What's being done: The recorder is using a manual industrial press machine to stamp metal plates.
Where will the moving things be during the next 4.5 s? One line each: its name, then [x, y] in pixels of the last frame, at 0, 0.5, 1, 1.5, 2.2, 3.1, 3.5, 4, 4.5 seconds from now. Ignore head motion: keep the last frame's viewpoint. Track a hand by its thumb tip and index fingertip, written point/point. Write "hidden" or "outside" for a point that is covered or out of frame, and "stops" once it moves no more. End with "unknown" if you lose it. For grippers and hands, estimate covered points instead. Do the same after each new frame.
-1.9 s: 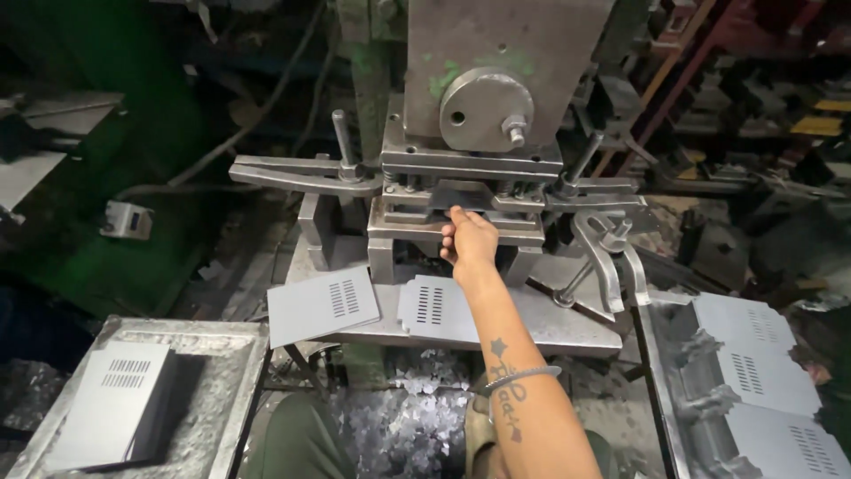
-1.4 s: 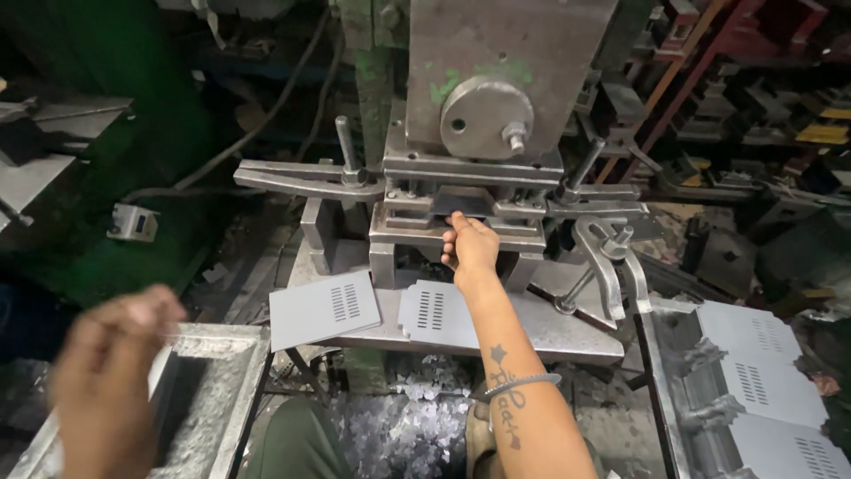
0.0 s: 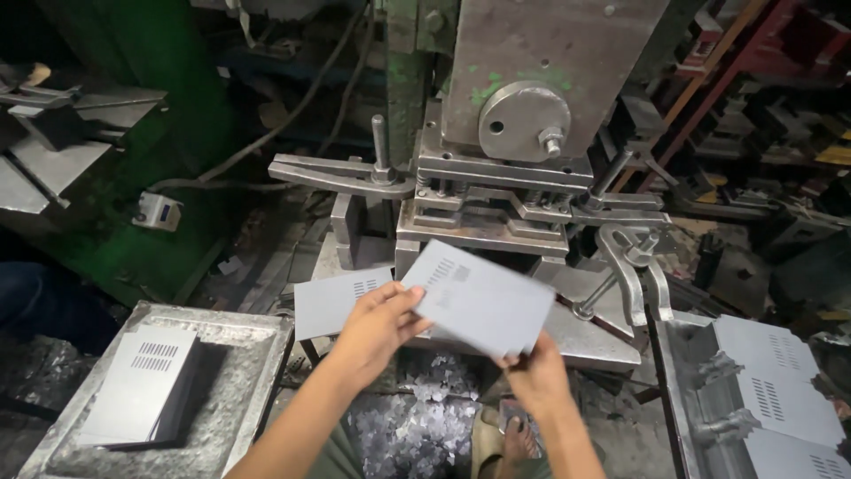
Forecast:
grey slotted metal plate: [476, 298] [478, 228] [487, 206] [486, 208] [489, 208] [489, 208] [493, 224] [474, 313] [463, 316]
left hand: [416, 292]/[417, 300] [426, 252]/[436, 259] [310, 313]/[300, 313] [322, 328]/[288, 315] [326, 324]/[296, 314] [326, 323]/[295, 313] [324, 322]/[294, 314] [312, 323]/[299, 319] [289, 304]/[287, 310]
right hand: [527, 327]/[511, 320] [478, 246]/[473, 247] [473, 216]/[466, 218] [482, 221]/[481, 221] [489, 220]/[484, 221] [489, 219]/[483, 222] [486, 237]/[490, 242] [476, 333]/[468, 344] [480, 364]/[467, 382]

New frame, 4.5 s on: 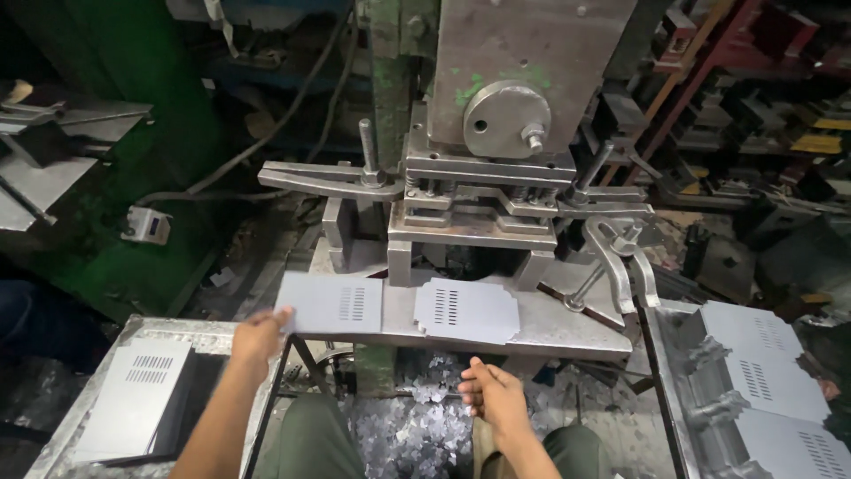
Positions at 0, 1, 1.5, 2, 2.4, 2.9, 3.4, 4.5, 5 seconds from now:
grey slotted metal plate: [330, 303] [333, 313] [299, 289] [474, 240] [475, 209] [476, 208] [480, 207] [478, 210] [456, 349]
left hand: [285, 310]/[283, 316] [291, 337]/[289, 341] [240, 311]/[254, 309] [415, 248]/[426, 255] [364, 324]/[376, 323] [349, 343]/[339, 330] [351, 353]/[344, 326] [350, 349]/[340, 327] [398, 284]/[411, 295]
right hand: [477, 360]/[465, 378] [463, 381]/[453, 395] [459, 370]/[448, 380] [474, 264]/[462, 267] [467, 217]/[459, 223] [470, 218]/[464, 221] [479, 215]/[469, 218] [475, 221]/[469, 220] [497, 340]/[485, 343]

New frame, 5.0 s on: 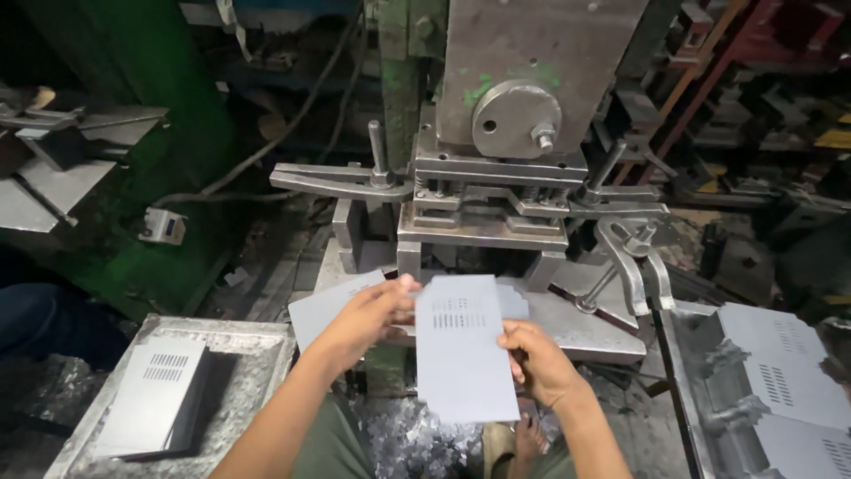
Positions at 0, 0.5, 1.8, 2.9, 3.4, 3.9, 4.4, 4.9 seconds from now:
grey slotted metal plate: [464, 349] [481, 248] [485, 207] [487, 207] [486, 202] [478, 311] [466, 311] [466, 311]
grey slotted metal plate: [332, 307] [332, 307] [332, 307] [332, 307] [332, 307] [342, 308] [345, 312] [291, 319]
left hand: [405, 284]/[419, 295] [427, 255]/[430, 259] [354, 340]/[349, 321] [353, 340]/[350, 321] [352, 343]/[348, 322] [345, 338]/[337, 314] [303, 345]/[305, 355] [237, 357]/[238, 343]
right hand: [506, 339]/[493, 342] [483, 285]/[477, 278] [482, 219]/[481, 221] [479, 225]/[483, 228] [483, 213]/[483, 216] [487, 341]/[480, 341] [475, 351]/[463, 366] [472, 362]/[460, 371]

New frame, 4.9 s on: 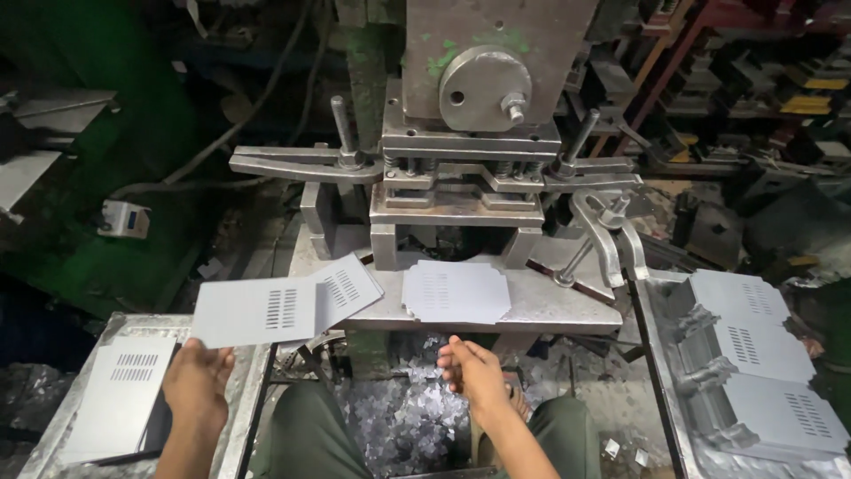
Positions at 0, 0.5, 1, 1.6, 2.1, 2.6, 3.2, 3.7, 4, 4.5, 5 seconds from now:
grey slotted metal plate: [255, 311] [455, 234] [464, 192] [463, 186] [464, 186] [465, 183] [458, 195] [471, 302] [485, 299] [459, 309] [450, 260]
left hand: [209, 352]/[211, 338] [396, 256]/[400, 255] [376, 262]/[383, 260] [338, 331]/[333, 300] [332, 335]/[331, 302] [330, 337]/[332, 301] [326, 330]/[332, 306] [327, 330]/[330, 301] [329, 332]/[330, 301] [363, 280]/[359, 281] [391, 256]/[393, 259]
right hand: [454, 342]/[443, 352] [454, 276]/[447, 269] [451, 202]/[452, 202] [462, 195]/[454, 197] [466, 196]/[458, 198] [465, 195]/[458, 199] [464, 202]/[462, 207] [508, 289]/[488, 288] [531, 307]/[498, 290] [512, 282]/[484, 281] [477, 300]/[476, 286]

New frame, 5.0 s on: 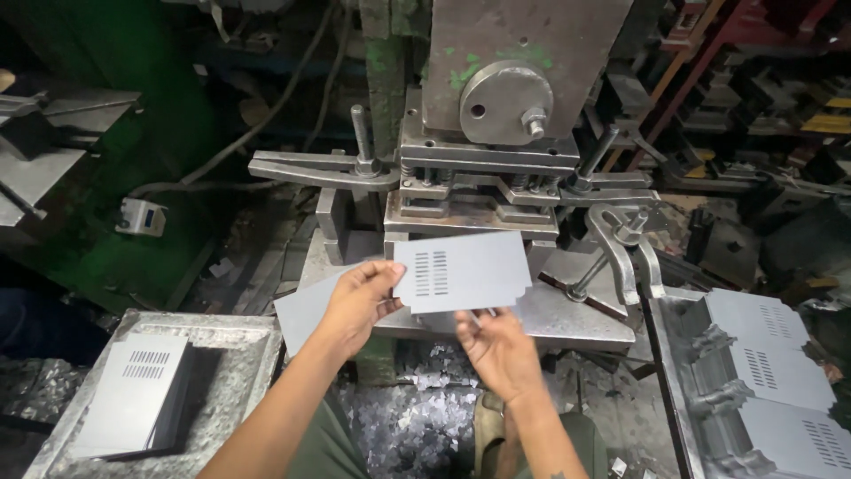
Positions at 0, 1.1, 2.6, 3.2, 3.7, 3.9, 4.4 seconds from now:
grey slotted metal plate: [461, 271] [466, 211] [477, 190] [477, 193] [480, 294] [473, 302] [465, 299]
grey slotted metal plate: [312, 309] [312, 309] [312, 309] [312, 309] [312, 309] [341, 289] [331, 295]
left hand: [402, 266]/[403, 269] [349, 356]/[334, 302] [342, 357]/[334, 301] [330, 340]/[334, 300] [327, 339]/[333, 300] [321, 317]/[326, 289] [332, 346]/[328, 304]
right hand: [487, 313]/[486, 299] [471, 225]/[469, 227] [473, 206]/[468, 208] [476, 203]/[472, 203] [483, 321]/[478, 326] [478, 328]/[468, 331] [490, 341]/[472, 356]

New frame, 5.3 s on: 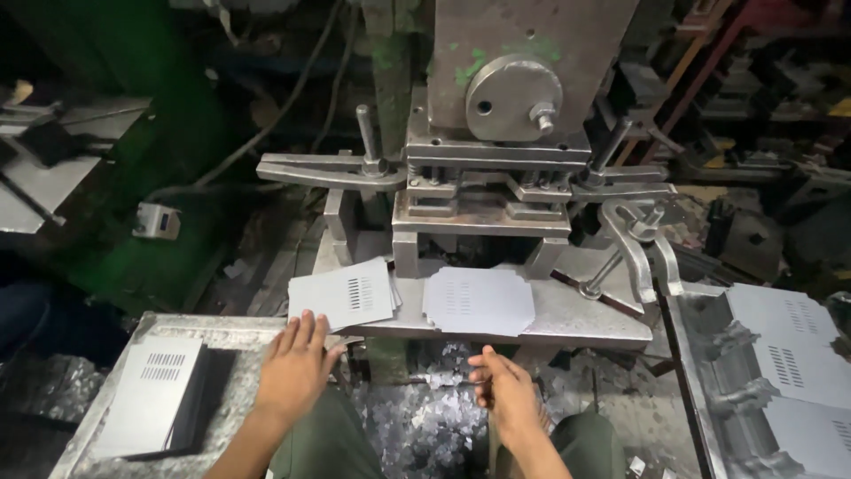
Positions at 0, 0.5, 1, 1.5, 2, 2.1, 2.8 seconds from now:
grey slotted metal plate: [340, 295] [340, 294] [343, 294] [333, 264] [483, 223] [483, 213] [484, 188]
left hand: [339, 347]/[319, 312] [282, 324]/[294, 336] [291, 329]/[295, 333] [270, 292]/[276, 286] [417, 236]/[426, 242] [419, 235]/[428, 242] [352, 355]/[365, 354]
right hand: [489, 345]/[473, 359] [484, 348]/[467, 362] [482, 351]/[466, 365] [484, 344]/[467, 356] [489, 248]/[479, 252] [489, 226]/[480, 231] [474, 199]/[468, 195]

